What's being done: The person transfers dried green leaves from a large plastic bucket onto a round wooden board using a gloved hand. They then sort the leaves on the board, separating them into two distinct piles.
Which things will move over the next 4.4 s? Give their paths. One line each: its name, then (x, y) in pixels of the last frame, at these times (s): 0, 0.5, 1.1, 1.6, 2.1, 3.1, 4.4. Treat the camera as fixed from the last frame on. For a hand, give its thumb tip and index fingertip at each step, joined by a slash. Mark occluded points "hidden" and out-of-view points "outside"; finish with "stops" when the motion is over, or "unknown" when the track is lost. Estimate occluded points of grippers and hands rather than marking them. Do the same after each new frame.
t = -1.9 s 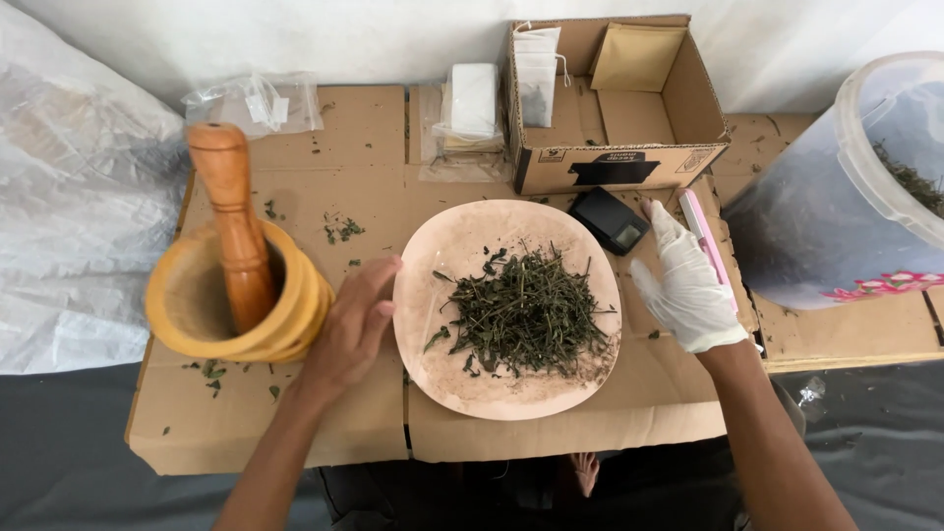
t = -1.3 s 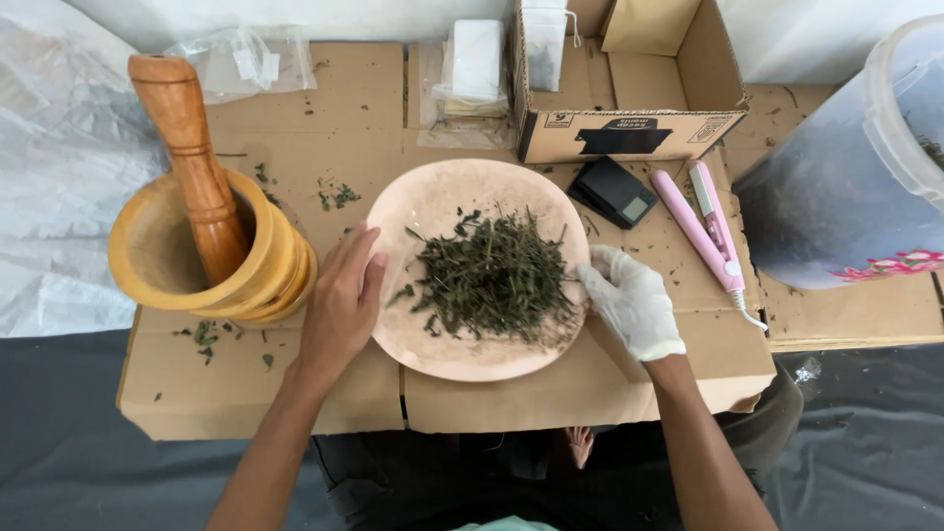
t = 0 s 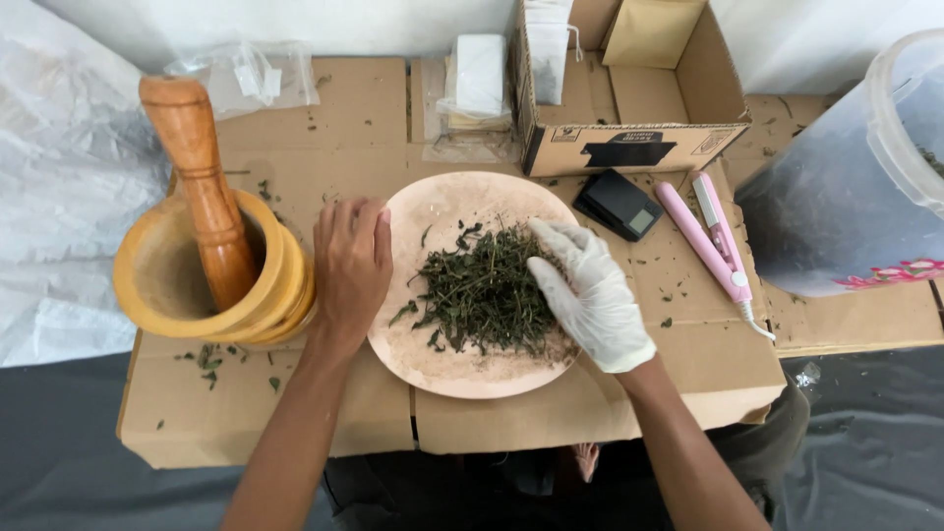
left hand: (389, 213)/(389, 204) (403, 226)/(401, 211) (392, 229)/(401, 222) stops
right hand: (528, 259)/(527, 219) (543, 254)/(542, 237) (478, 237)/(479, 235) (510, 194)/(509, 199) (524, 194)/(529, 179) (527, 159)/(519, 156) (519, 193)/(522, 171)

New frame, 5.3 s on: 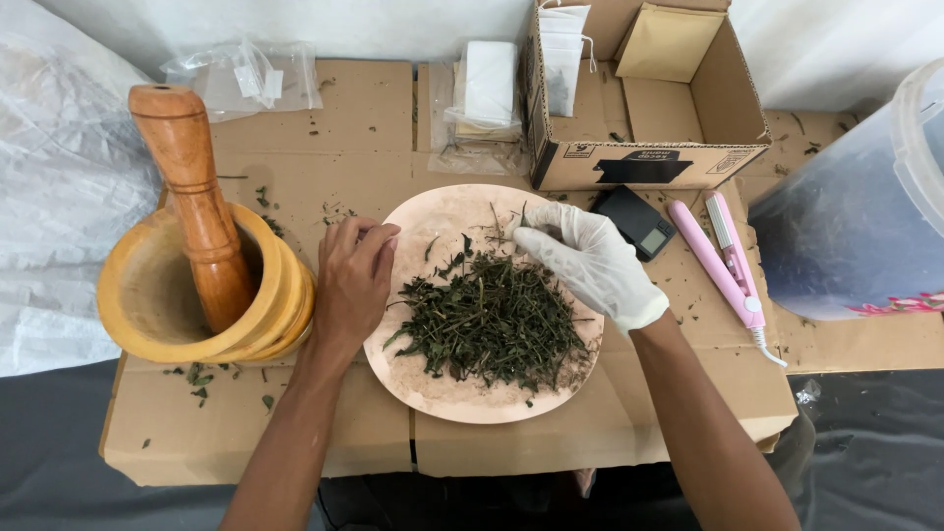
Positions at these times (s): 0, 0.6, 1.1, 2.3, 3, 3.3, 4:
left hand: (392, 242)/(398, 236) (392, 242)/(399, 237) (389, 239)/(396, 239) (436, 222)/(458, 221) (418, 209)/(426, 206) (416, 207)/(422, 204) (369, 258)/(389, 254)
right hand: (511, 236)/(509, 224) (496, 272)/(490, 242) (499, 276)/(491, 262) (556, 218)/(548, 201) (471, 244)/(472, 243) (434, 263)/(422, 259) (550, 236)/(535, 225)

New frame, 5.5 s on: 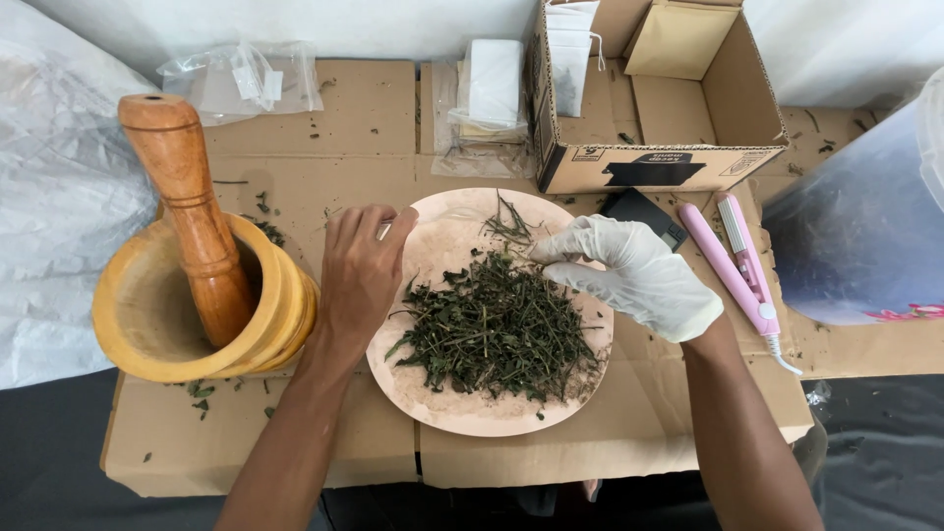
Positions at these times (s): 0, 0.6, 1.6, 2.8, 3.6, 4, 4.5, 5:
clear plastic spoon: (429, 220) (439, 216) (437, 217) (431, 189) (448, 220) (445, 215) stops
right hand: (537, 271)/(530, 254) (527, 225)/(526, 209) (488, 267)/(485, 254) (513, 286)/(506, 266) (514, 232)/(523, 209) (557, 220)/(556, 198) (519, 252)/(518, 229) (512, 248)/(508, 237)

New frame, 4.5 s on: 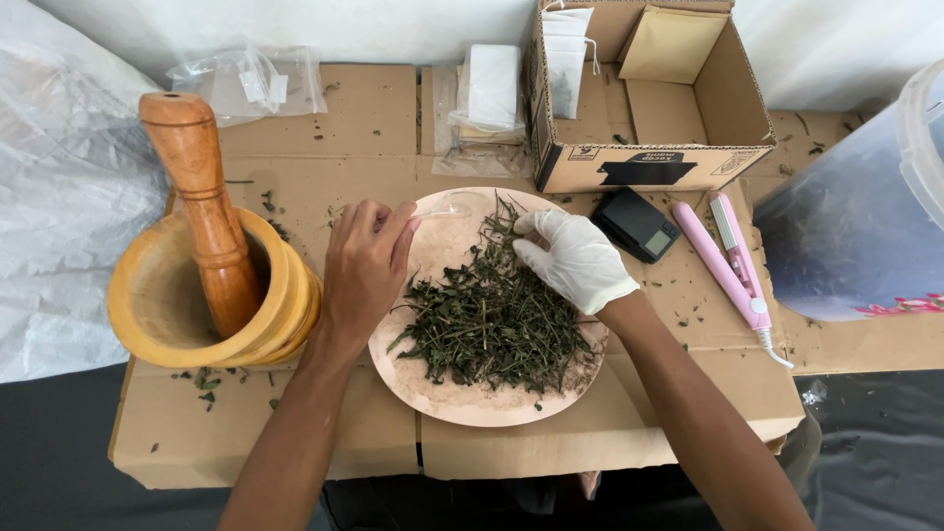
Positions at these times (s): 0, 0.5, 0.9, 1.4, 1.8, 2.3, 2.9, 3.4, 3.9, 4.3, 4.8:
right hand: (519, 250)/(518, 228) (512, 246)/(507, 235) (493, 263)/(480, 255) (477, 256)/(475, 248) (496, 253)/(489, 241) (498, 269)/(496, 260) (514, 221)/(515, 206) (499, 265)/(498, 258) (540, 226)/(537, 214) (497, 250)/(504, 192) (505, 221)/(499, 195)

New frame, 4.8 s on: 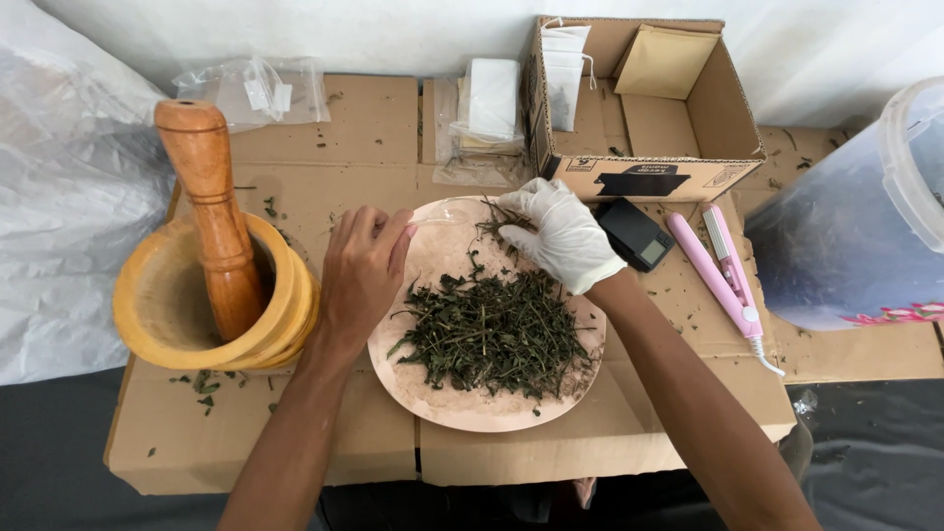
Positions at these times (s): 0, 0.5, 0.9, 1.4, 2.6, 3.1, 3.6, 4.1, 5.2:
right hand: (504, 230)/(498, 204) (507, 276)/(496, 260) (466, 283)/(449, 275) (553, 325)/(538, 308) (533, 240)/(537, 224) (541, 277)/(538, 248) (562, 296)/(564, 284) (567, 300)/(579, 294) (555, 281)/(554, 274)

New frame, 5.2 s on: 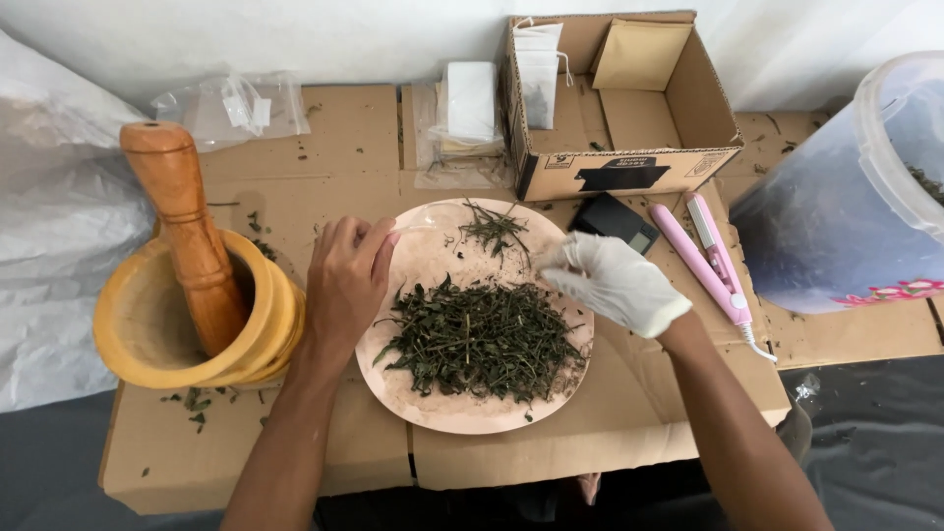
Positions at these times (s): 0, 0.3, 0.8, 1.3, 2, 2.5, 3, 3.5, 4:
right hand: (541, 278)/(539, 271) (563, 330)/(566, 320) (560, 289)/(561, 280) (534, 267)/(543, 256) (581, 314)/(580, 299) (534, 239)/(537, 226) (465, 323)/(462, 307) (467, 306)/(459, 283) (489, 307)/(468, 292)

